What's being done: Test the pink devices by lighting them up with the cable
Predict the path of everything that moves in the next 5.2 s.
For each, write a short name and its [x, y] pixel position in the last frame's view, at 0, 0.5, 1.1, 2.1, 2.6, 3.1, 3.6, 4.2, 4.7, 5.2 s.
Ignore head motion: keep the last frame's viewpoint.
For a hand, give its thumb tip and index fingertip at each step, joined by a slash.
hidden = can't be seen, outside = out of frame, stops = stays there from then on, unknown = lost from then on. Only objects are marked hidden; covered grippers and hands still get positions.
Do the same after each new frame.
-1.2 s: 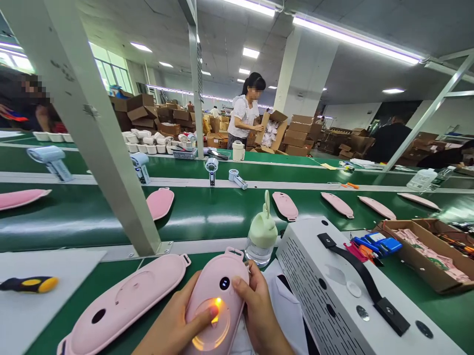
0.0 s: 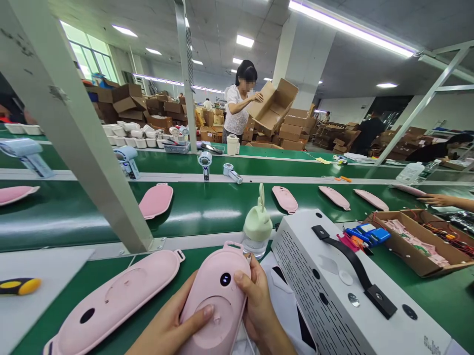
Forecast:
pink oval device: [216, 303] [191, 293] [191, 289] [237, 200] stops
pink oval device: [156, 201] [156, 201] [156, 201] [189, 195] [229, 273] [229, 290] [220, 292] [197, 303] [110, 308] [219, 323]
white charging cable: [248, 257] [225, 289] [222, 286] [229, 266] [223, 275] [220, 288] [228, 278] [215, 299] [230, 274] [244, 271]
left hand: [212, 299]/[210, 266] [189, 265]/[184, 250] [185, 260]/[179, 247] [190, 206]/[163, 189] [200, 291]/[181, 241] [188, 300]/[178, 255] [140, 271]/[162, 248] [183, 289]/[180, 259] [128, 273]/[125, 273] [214, 307]/[211, 278]
right hand: [237, 271]/[237, 256] [224, 288]/[218, 306] [223, 285]/[218, 298] [228, 264]/[217, 269] [228, 278]/[212, 279] [221, 292]/[207, 303] [230, 288]/[230, 264] [209, 304]/[206, 311] [228, 279]/[222, 277] [229, 287]/[239, 281]

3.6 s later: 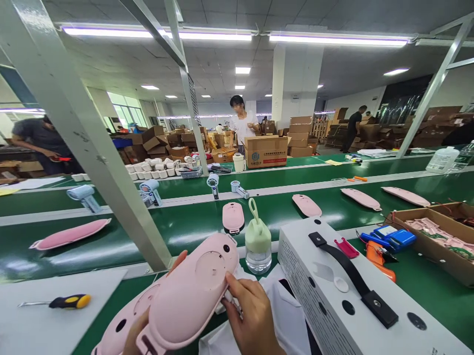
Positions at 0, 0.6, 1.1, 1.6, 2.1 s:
pink oval device: [194, 291] [190, 302] [136, 305] [201, 315] [201, 312]
white charging cable: [227, 289] [220, 311] [231, 285] [244, 283] [245, 283]
left hand: [156, 283]/[176, 264] [190, 299]/[191, 274] [148, 285]/[148, 287] [216, 317]/[217, 290] [215, 317]/[216, 288]
right hand: [230, 298]/[227, 275] [215, 315]/[213, 322] [227, 289]/[225, 289] [228, 297]/[240, 293] [228, 298]/[240, 291]

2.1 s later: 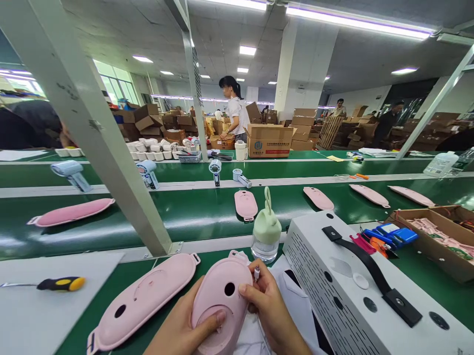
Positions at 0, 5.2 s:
right hand: [240, 287]/[250, 280] [239, 279]/[244, 273]

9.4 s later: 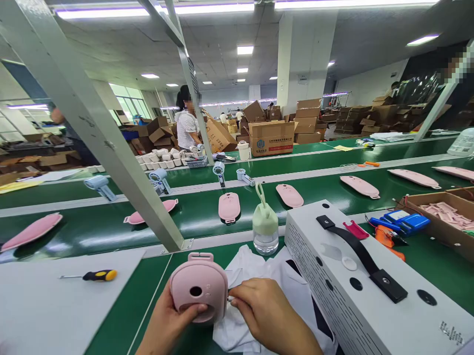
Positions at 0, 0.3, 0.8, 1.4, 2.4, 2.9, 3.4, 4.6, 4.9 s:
pink oval device: [199, 290] [206, 276] [201, 297] [199, 297] [184, 291] [196, 294] [197, 293] [208, 301] [210, 299]
white charging cable: [230, 299] [232, 289] [227, 301] [228, 300] [216, 295] [222, 301] [222, 300] [240, 269] [242, 267]
left hand: [204, 294]/[189, 273] [207, 274]/[199, 255] [199, 287]/[205, 261] [198, 284]/[204, 258] [179, 274]/[187, 258] [192, 280]/[197, 263] [193, 280]/[195, 264] [208, 294]/[213, 264] [208, 306]/[211, 265]
right hand: [233, 303]/[223, 307] [234, 289]/[226, 301] [219, 308]/[220, 318] [218, 305]/[216, 315] [213, 296]/[207, 307] [219, 301]/[213, 296] [219, 306]/[219, 277] [225, 278]/[232, 271] [227, 276]/[237, 272]

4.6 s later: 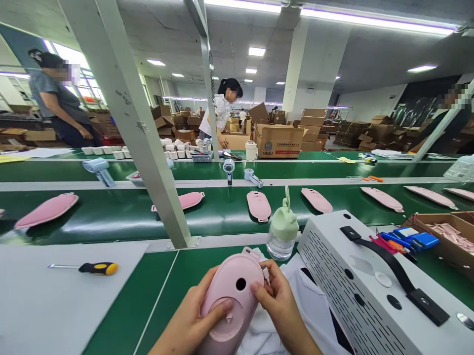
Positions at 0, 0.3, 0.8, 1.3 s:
pink oval device: [230, 306] [231, 303] [232, 300] [234, 296]
left hand: [231, 298]/[232, 265] [230, 311]/[226, 266] [234, 309]/[230, 265] [233, 304]/[228, 264]
right hand: [252, 282]/[255, 274] [254, 280]/[260, 277] [255, 279]/[261, 277] [257, 280]/[265, 276]

